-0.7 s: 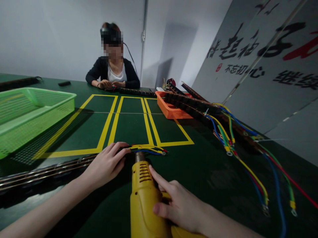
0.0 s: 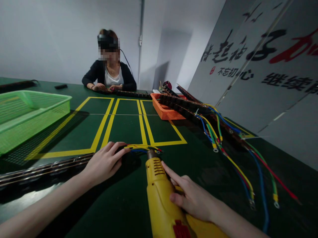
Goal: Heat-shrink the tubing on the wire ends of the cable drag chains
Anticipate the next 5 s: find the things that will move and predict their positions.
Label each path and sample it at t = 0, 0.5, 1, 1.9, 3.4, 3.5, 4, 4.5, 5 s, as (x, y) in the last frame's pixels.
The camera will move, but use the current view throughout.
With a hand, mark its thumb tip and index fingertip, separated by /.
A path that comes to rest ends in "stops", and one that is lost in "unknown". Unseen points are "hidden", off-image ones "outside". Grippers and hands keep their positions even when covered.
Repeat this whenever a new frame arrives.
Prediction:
yellow heat gun: (165, 205) (148, 204) (148, 203) (169, 204) (166, 215) (166, 214) (135, 214) (145, 214) (163, 216)
black cable drag chain with colored wires: (60, 170) (63, 167) (69, 166) (69, 166) (60, 168) (61, 168) (60, 168) (58, 168) (62, 167)
left hand: (121, 158)/(129, 150) (126, 157)/(135, 149) stops
right hand: (168, 196)/(164, 162) (150, 196)/(151, 160) (151, 196)/(152, 161) (172, 193)/(170, 162) (171, 201)/(169, 169) (170, 200)/(168, 169) (138, 200)/(141, 165) (149, 201)/(151, 167) (169, 203)/(167, 171)

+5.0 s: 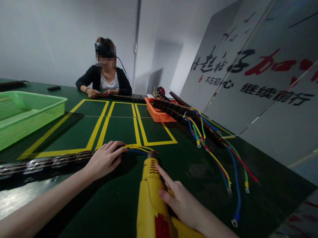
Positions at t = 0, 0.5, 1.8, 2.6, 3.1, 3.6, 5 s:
yellow heat gun: (154, 202) (140, 204) (161, 214) (126, 207) (141, 208) (154, 213) (137, 201)
black cable drag chain with colored wires: (59, 163) (60, 164) (53, 161) (54, 160) (53, 161) (51, 161) (43, 164)
left hand: (121, 155)/(127, 150) (121, 155)/(127, 150) (116, 156)/(129, 150) (115, 154)/(125, 149) stops
right hand: (158, 190)/(158, 165) (143, 193)/(145, 164) (165, 202)/(162, 172) (128, 194)/(131, 164) (144, 195)/(146, 166) (159, 196)/(159, 170) (142, 187)/(144, 162)

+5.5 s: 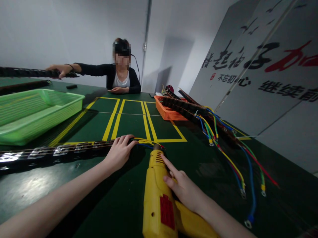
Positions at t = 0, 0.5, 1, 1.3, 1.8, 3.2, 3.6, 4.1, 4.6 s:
yellow heat gun: (159, 189) (137, 187) (149, 188) (164, 190) (156, 189) (163, 188) (139, 187) (148, 189) (167, 192)
left hand: (128, 147)/(138, 142) (127, 148)/(137, 141) (129, 147)/(138, 142) (129, 147)/(138, 142) (130, 147)/(139, 142) (130, 148)/(139, 143) (129, 148)/(138, 142) (129, 148)/(138, 143) (134, 149)/(136, 144)
right hand: (162, 175)/(161, 155) (140, 174)/(143, 152) (151, 176)/(152, 154) (167, 175)/(165, 156) (159, 174)/(159, 155) (166, 174)/(165, 155) (143, 175)/(145, 152) (152, 176)/(152, 155) (173, 177)/(169, 157)

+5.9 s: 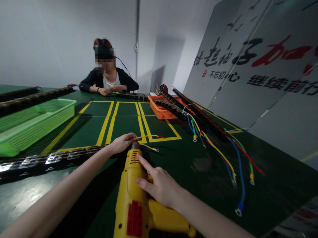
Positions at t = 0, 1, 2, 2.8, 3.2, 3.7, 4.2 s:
yellow heat gun: (133, 192) (143, 187) (144, 187) (127, 190) (124, 191) (150, 182) (143, 185)
left hand: (137, 138)/(137, 141) (135, 140)/(138, 144) (135, 132)/(138, 142) (131, 128)/(138, 143) (131, 129)/(138, 142) (132, 131)/(138, 143) (134, 132)/(138, 143)
right hand: (136, 179)/(138, 153) (146, 174)/(148, 152) (149, 172)/(150, 152) (130, 176)/(135, 151) (128, 178)/(133, 152) (155, 167)/(156, 150) (147, 170)/(149, 150)

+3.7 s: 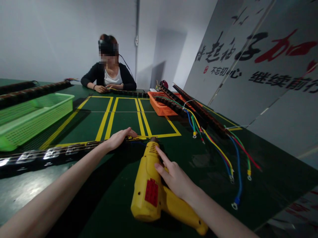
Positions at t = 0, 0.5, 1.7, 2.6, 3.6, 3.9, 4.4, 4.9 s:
yellow heat gun: (150, 177) (142, 180) (147, 177) (131, 185) (131, 169) (138, 170) (153, 166) (132, 177)
black cable drag chain with colored wires: (63, 153) (63, 155) (64, 155) (61, 157) (59, 157) (57, 157) stops
left hand: (131, 127)/(137, 139) (133, 128)/(137, 139) (134, 130)/(136, 138) (129, 139)/(129, 139) (123, 133)/(124, 133) (124, 133)/(125, 133) (127, 134)/(129, 134) (127, 135)/(128, 137)
right hand: (155, 162)/(156, 146) (146, 165)/(149, 146) (154, 163)/(156, 146) (134, 170)/(138, 147) (133, 158)/(133, 138) (141, 158)/(141, 139) (156, 153)/(156, 138) (136, 163)/(137, 142)

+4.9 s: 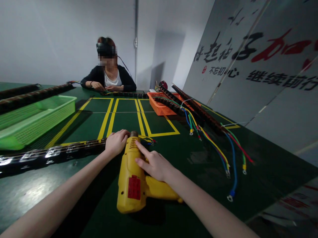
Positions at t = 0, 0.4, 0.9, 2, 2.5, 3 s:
yellow heat gun: (133, 171) (132, 171) (151, 166) (139, 169) (137, 172) (113, 192)
left hand: (127, 134)/(129, 136) (126, 133)/(129, 134) (128, 131)/(130, 135) (123, 126)/(129, 134) (124, 126)/(130, 134) unknown
right hand: (136, 158)/(137, 140) (136, 158)/(138, 140) (156, 153)/(157, 138) (144, 156)/(146, 140) (141, 157)/(143, 140) (115, 177)/(118, 153)

